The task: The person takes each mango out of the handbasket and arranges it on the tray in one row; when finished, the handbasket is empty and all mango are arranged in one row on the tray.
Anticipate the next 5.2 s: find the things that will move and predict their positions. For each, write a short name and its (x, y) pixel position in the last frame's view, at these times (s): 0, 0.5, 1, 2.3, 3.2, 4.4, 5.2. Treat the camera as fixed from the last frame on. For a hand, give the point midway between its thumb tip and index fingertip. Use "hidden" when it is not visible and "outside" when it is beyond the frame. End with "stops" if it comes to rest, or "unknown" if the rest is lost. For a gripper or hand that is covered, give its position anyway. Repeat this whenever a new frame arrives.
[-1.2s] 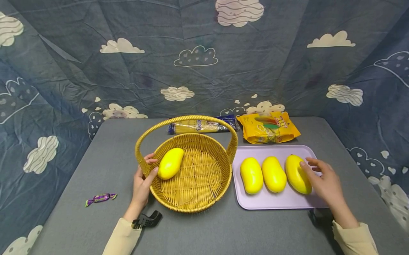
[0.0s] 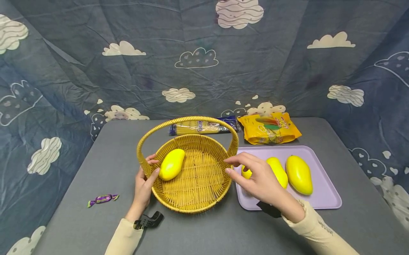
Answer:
yellow mango: (172, 164) (172, 164) (172, 164) (172, 165) (176, 168) (185, 173) (185, 166)
right hand: (231, 167) (201, 163) (187, 157) (178, 154) (177, 157) (183, 164) (184, 155)

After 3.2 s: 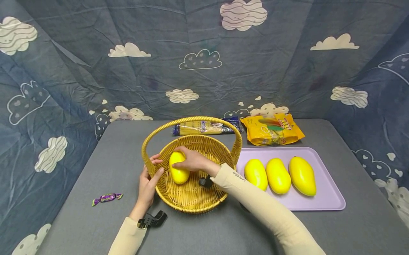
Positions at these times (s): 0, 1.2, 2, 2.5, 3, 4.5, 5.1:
yellow mango: (179, 168) (188, 173) (188, 165) (191, 163) (199, 166) (263, 165) (293, 160)
right hand: (180, 157) (186, 164) (188, 155) (194, 153) (202, 158) (272, 161) (303, 154)

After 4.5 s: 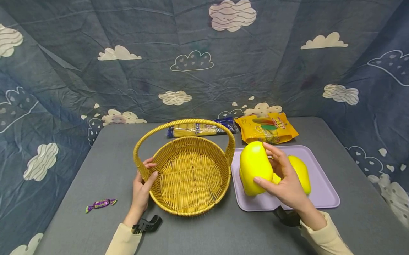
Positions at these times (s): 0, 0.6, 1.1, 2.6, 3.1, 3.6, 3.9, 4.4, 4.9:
yellow mango: (256, 165) (286, 159) (315, 156) (319, 169) (318, 171) (317, 170) (318, 170) (317, 171) hidden
right hand: (265, 161) (296, 152) (325, 150) (326, 163) stops

